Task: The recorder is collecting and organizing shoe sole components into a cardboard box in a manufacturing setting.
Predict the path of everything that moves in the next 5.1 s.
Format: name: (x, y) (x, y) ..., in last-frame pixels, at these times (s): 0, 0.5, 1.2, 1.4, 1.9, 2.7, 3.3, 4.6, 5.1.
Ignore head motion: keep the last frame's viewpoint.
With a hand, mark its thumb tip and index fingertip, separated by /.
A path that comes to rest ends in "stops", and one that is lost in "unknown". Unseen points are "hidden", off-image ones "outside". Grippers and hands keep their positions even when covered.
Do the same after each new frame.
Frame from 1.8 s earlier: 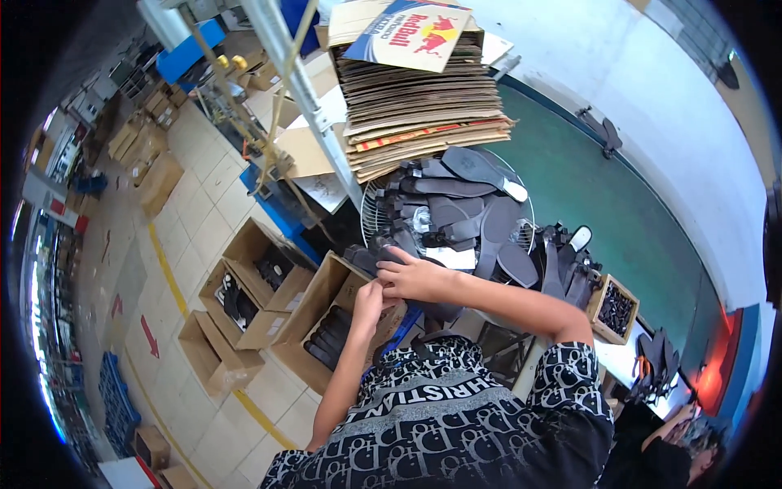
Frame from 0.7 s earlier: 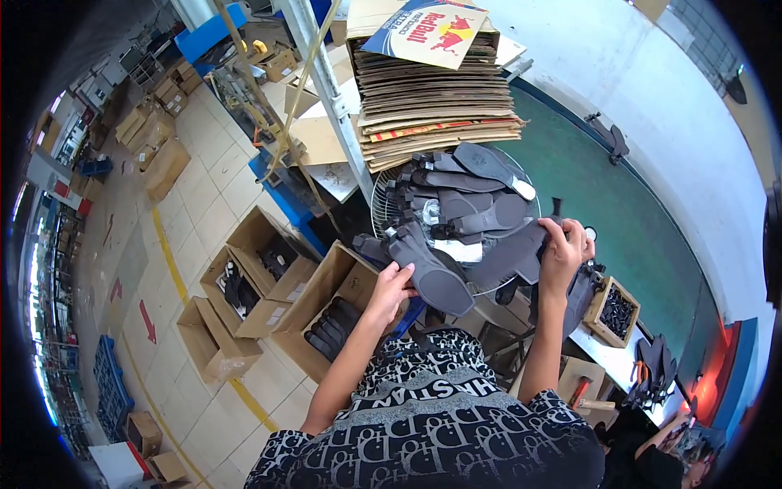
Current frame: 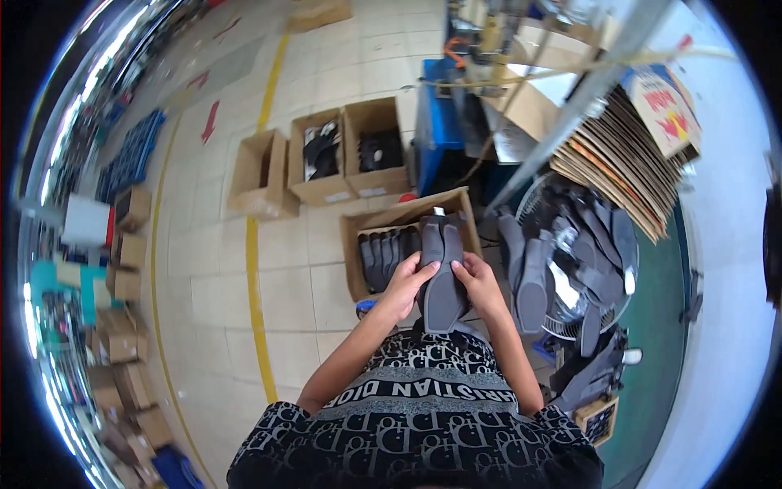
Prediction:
dark gray shoe sole: (431, 263) (425, 254) (428, 263) (423, 259) (424, 229) hidden hidden hidden hidden
dark gray shoe sole: (447, 279) (436, 254) (439, 263) (434, 257) (434, 228) hidden hidden hidden hidden
dark gray shoe sole: (533, 284) (533, 284) (533, 284) (533, 284) (533, 284) (531, 304) (517, 287) (495, 297) (521, 303)
dark gray shoe sole: (633, 296) (633, 296) (633, 296) (633, 296) (633, 296) (633, 296) (604, 281) (546, 303) (578, 281)
dark gray shoe sole: hidden hidden hidden hidden hidden (590, 252) (590, 252) (587, 266) (613, 289)
left hand: (437, 263)/(441, 258) (425, 246)/(424, 247) (419, 264)/(419, 264) (415, 262)/(412, 259) (374, 273)/(377, 271) (506, 276)/(495, 238) (517, 269)/(524, 263) (516, 271)/(520, 254) (545, 254)/(548, 244)
right hand: (456, 263)/(458, 254) (438, 248)/(439, 246) (435, 267)/(438, 263) (436, 260)/(442, 258) (436, 258)/(435, 255) (543, 322)/(547, 321) (595, 270)/(587, 288) (582, 280)/(594, 278) (628, 305)/(625, 301)

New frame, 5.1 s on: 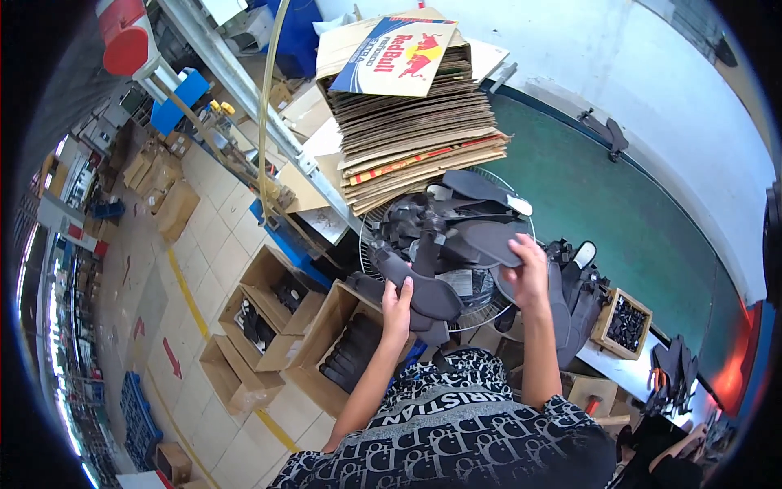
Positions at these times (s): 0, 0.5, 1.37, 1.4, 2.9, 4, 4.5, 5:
dark gray shoe sole: (420, 289) (418, 292) (409, 312) (408, 309) (424, 303) (435, 298) (435, 298) hidden
dark gray shoe sole: (491, 241) (493, 253) (490, 252) (491, 250) (469, 220) (485, 220) (479, 248) (446, 296)
dark sole with white heel: (485, 191) (485, 191) (469, 199) (465, 195) (458, 206) stops
left hand: (407, 279)/(407, 267) (400, 278)/(407, 267) (395, 296)/(399, 288) (395, 297)/(399, 290) (423, 299)/(399, 292) (394, 292)/(392, 292) (401, 295)/(399, 289) (411, 290)/(409, 285)
right hand: (512, 242)/(507, 239) (512, 257)/(507, 250) (504, 262)/(500, 250) (506, 264)/(501, 253) (485, 231)/(485, 226) (504, 223)/(509, 204) (484, 249)/(487, 246) (470, 229)/(462, 216)

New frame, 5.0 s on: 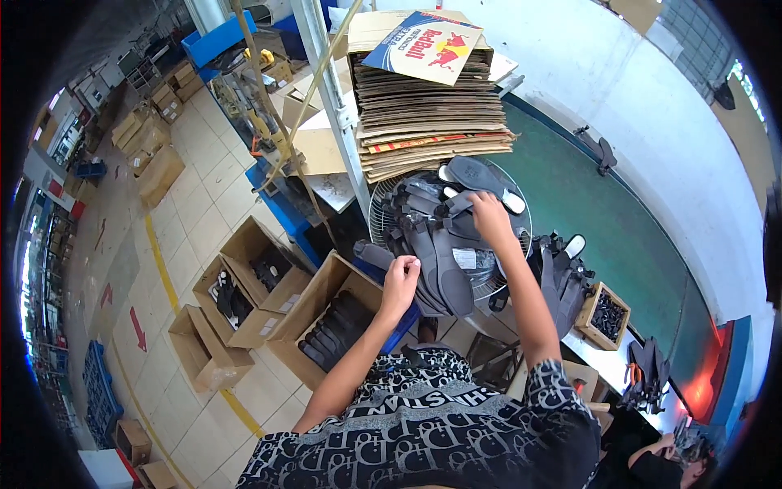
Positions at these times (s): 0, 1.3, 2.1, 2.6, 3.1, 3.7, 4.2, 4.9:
stacked dark shoe soles: (474, 220) (475, 274) (369, 312) (393, 282) (386, 298) (381, 304) (359, 293) hidden
dark gray shoe sole: hidden hidden hidden hidden hidden hidden (427, 251) (442, 277)
left hand: (417, 262)/(414, 259) (457, 266)/(449, 257) (349, 321)/(351, 315) (372, 298)/(371, 296) (380, 304)/(381, 307) (372, 311)/(370, 310) (336, 339)/(338, 334) (425, 274)/(418, 261)
right hand: (476, 213)/(470, 200) (484, 263)/(486, 247) (369, 306)/(369, 303) (392, 285)/(395, 277) (388, 298)/(389, 287) (386, 296)/(391, 294) (416, 283)/(430, 260) (453, 281)/(473, 255)

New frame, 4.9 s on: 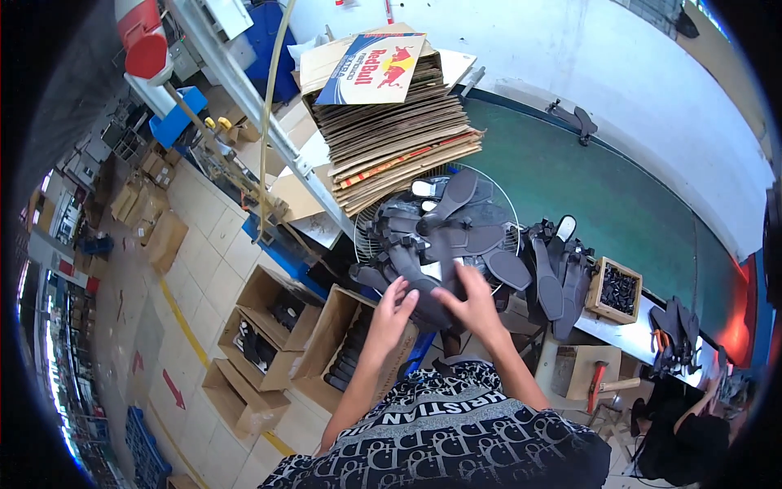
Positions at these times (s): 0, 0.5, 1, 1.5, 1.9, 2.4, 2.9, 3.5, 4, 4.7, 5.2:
dark gray shoe sole: (428, 293) (403, 322) (377, 347) (407, 359) (415, 314) (427, 290) (427, 292) (436, 281) (411, 296) (339, 384) (344, 369)
dark gray shoe sole: (452, 199) (452, 193) (422, 206) (428, 233) (428, 233) (428, 233) (431, 234) (445, 240) (444, 290) (352, 377) (347, 361)
left hand: (411, 294)/(404, 282) (394, 302)/(404, 291) (357, 323)/(384, 313) (396, 326)/(419, 315) (405, 299)/(412, 289) (415, 291)/(407, 309) (409, 305)/(403, 322) (423, 279)/(419, 280) (407, 295)/(410, 290) (338, 382)/(298, 381) (360, 369)/(354, 366)
right hand: (437, 296)/(452, 266) (436, 200)/(440, 210) (460, 206)/(454, 200) (405, 321)/(376, 295) (432, 318)/(431, 309) (479, 268)/(492, 254) (461, 237)/(465, 220) (429, 241)/(441, 217) (446, 275)/(443, 275) (357, 368)/(353, 365) (340, 358)/(327, 350)

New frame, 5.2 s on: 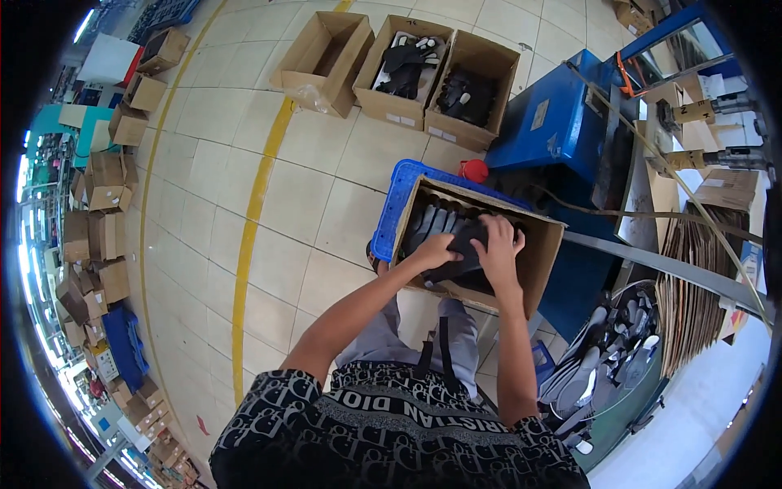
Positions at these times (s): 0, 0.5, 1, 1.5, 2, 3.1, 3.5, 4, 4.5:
dark gray shoe sole: (462, 253) (422, 223) (415, 226) (424, 220) stops
dark gray shoe sole: (470, 251) (427, 223) (421, 227) (430, 224) (459, 269) hidden hidden hidden hidden
dark gray shoe sole: hidden hidden hidden hidden (598, 413) (574, 405) (555, 370) stops
stacked dark shoe soles: hidden hidden hidden hidden hidden (648, 365) (648, 365) (640, 348) (666, 406)
left hand: (459, 262)/(458, 247) (423, 229)/(412, 226) (411, 262)/(411, 242) (346, 293)/(349, 282) (460, 270)/(465, 259) (562, 366)/(554, 363) (555, 378)/(541, 379) (564, 372)/(555, 368) (559, 371)/(550, 361)
right hand: (477, 247)/(485, 229) (427, 236)/(429, 236) (415, 236)/(420, 238) (436, 233)/(439, 237) (603, 393)/(606, 389) (593, 440)/(589, 438) (612, 375)/(614, 377) (623, 335)/(630, 333) (668, 387)/(671, 377)

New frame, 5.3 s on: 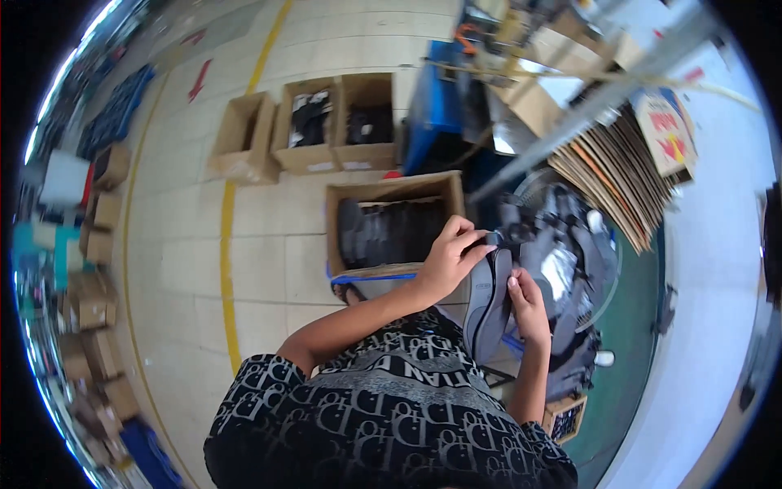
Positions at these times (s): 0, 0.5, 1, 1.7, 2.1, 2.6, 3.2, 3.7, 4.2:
dark gray shoe sole: (518, 294) (518, 294) (518, 294) (518, 294) (518, 294) (518, 294) (513, 282) (507, 276) (415, 264)
stacked dark shoe soles: (489, 300) (408, 237) (385, 236) (371, 244) (372, 245) (367, 231) stops
dark gray shoe sole: hidden hidden hidden hidden hidden (582, 250) (589, 254) (609, 241) (441, 269)
left hand: (489, 252)/(486, 233) (396, 281)/(396, 248) (385, 241)/(389, 248) (367, 251)/(363, 252) (367, 251)/(359, 252) (356, 249)/(350, 247) (519, 248)/(518, 231) (517, 244)/(516, 241) (419, 225)/(423, 228)
right hand: (511, 280)/(505, 283) (404, 248)/(390, 237) (386, 235)/(391, 235) (380, 247)/(383, 246) (381, 248)/(386, 249) (386, 241)/(385, 240) (590, 280)/(598, 277) (604, 251)/(604, 250) (446, 265)/(441, 260)

